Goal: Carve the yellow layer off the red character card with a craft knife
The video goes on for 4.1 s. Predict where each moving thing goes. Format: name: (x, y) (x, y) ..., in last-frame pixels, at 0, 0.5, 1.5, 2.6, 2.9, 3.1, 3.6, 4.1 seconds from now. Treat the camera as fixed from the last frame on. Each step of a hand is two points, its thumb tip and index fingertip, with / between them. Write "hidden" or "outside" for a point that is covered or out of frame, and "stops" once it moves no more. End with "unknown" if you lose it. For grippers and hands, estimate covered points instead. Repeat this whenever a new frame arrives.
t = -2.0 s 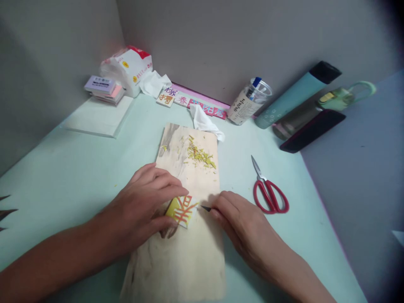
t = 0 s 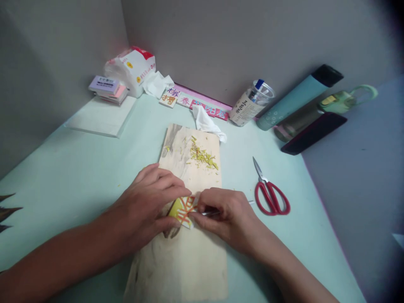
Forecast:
yellow and white card with red character: (181, 210) (182, 211) (184, 210) (202, 197) (187, 193) (170, 173) (175, 182) (184, 210)
silver craft knife: (211, 213) (210, 215) (223, 226) (251, 206) (241, 213) (217, 236) (229, 206) (227, 238)
left hand: (180, 218)/(191, 202) (178, 215)/(191, 203) (180, 216)/(191, 199) (182, 203)/(190, 199) (178, 199)/(193, 191) (164, 177)/(169, 159) (171, 189)/(175, 167) (183, 223)/(184, 202)
right hand: (193, 213)/(206, 219) (193, 214)/(206, 221) (217, 226)/(209, 228) (246, 208)/(239, 200) (236, 218)/(225, 210) (211, 223)/(203, 224) (224, 194)/(220, 195) (232, 243)/(214, 221)

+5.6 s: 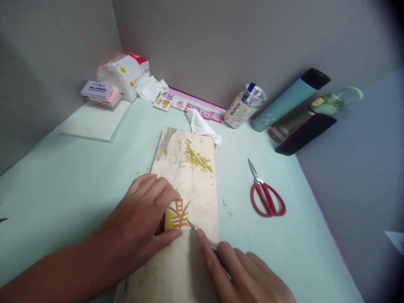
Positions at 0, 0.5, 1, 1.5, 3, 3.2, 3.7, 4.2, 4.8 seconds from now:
silver craft knife: (213, 247) (212, 245) (212, 241) (211, 234) (209, 224) (209, 219) (206, 225) (207, 231) (201, 231)
left hand: (180, 222)/(177, 210) (180, 223)/(177, 209) (180, 224)/(178, 209) (179, 222)/(178, 208) (173, 223)/(184, 205) stops
right hand: (212, 259)/(198, 234) (208, 260)/(199, 234) (217, 256)/(201, 233) (219, 260)/(199, 229) (223, 239)/(206, 223) (224, 235)/(208, 218) (221, 244)/(206, 226) (218, 246)/(200, 231) (217, 242)/(200, 231)

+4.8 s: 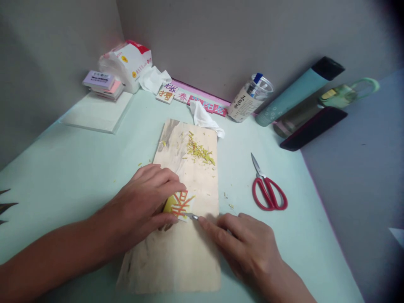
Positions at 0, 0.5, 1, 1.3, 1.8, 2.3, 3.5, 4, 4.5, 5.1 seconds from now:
silver craft knife: (202, 220) (210, 225) (208, 224) (201, 219) (214, 222) (215, 211) (212, 210) (214, 210) (214, 209) (207, 206)
right hand: (218, 230)/(200, 220) (215, 233)/(200, 218) (217, 239)/(199, 220) (213, 236)/(198, 218) (218, 227)/(206, 213) (225, 219)/(215, 208) (225, 221)/(214, 208) (227, 223)/(215, 208) (226, 218)/(213, 206) (232, 233)/(213, 212)

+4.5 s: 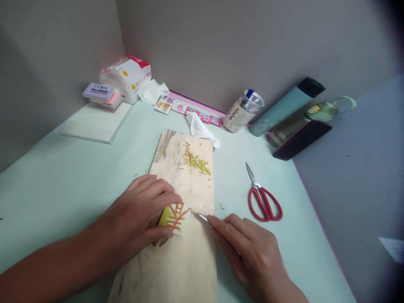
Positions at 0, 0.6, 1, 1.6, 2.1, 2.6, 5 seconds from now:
silver craft knife: (210, 221) (203, 220) (224, 224) (222, 221) (224, 218) (222, 220) (219, 216)
left hand: (172, 225)/(183, 207) (170, 227)/(183, 208) (168, 227)/(183, 208) (175, 232)/(180, 192) (167, 225)/(186, 198) (161, 205)/(170, 183) unknown
right hand: (222, 231)/(208, 219) (227, 248)/(209, 226) (223, 221)/(215, 209) (220, 221)/(212, 212) (223, 219)/(215, 211) (220, 223)/(212, 211) (219, 218)/(215, 221)

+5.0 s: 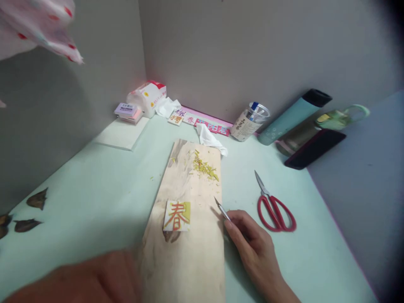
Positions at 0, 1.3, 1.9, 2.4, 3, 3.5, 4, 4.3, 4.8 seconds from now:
silver craft knife: (227, 219) (218, 247) (210, 249) (199, 238) (219, 239) (216, 241) (213, 240) (211, 238) (209, 237)
right hand: (227, 220)/(223, 225) (224, 259)/(215, 238) (216, 257)/(203, 237) (212, 256)/(201, 236) (224, 246)/(212, 229) (222, 245)/(209, 231) (221, 244)/(209, 231) stops

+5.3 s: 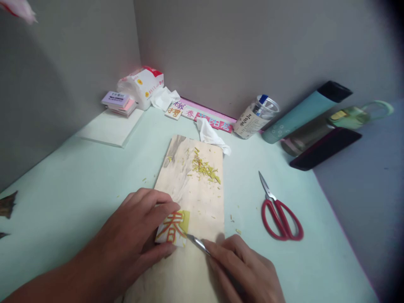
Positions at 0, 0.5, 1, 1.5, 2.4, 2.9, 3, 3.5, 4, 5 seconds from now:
silver craft knife: (208, 252) (208, 253) (208, 252) (208, 253) (208, 253) (206, 251) (205, 250) (201, 245) (201, 244) (200, 242)
right hand: (219, 259)/(205, 244) (220, 258)/(206, 244) (220, 259)/(205, 244) (218, 257)/(204, 243) (219, 261)/(204, 244) (222, 262)/(205, 248) (221, 261)/(205, 246) (220, 266)/(204, 243) stops

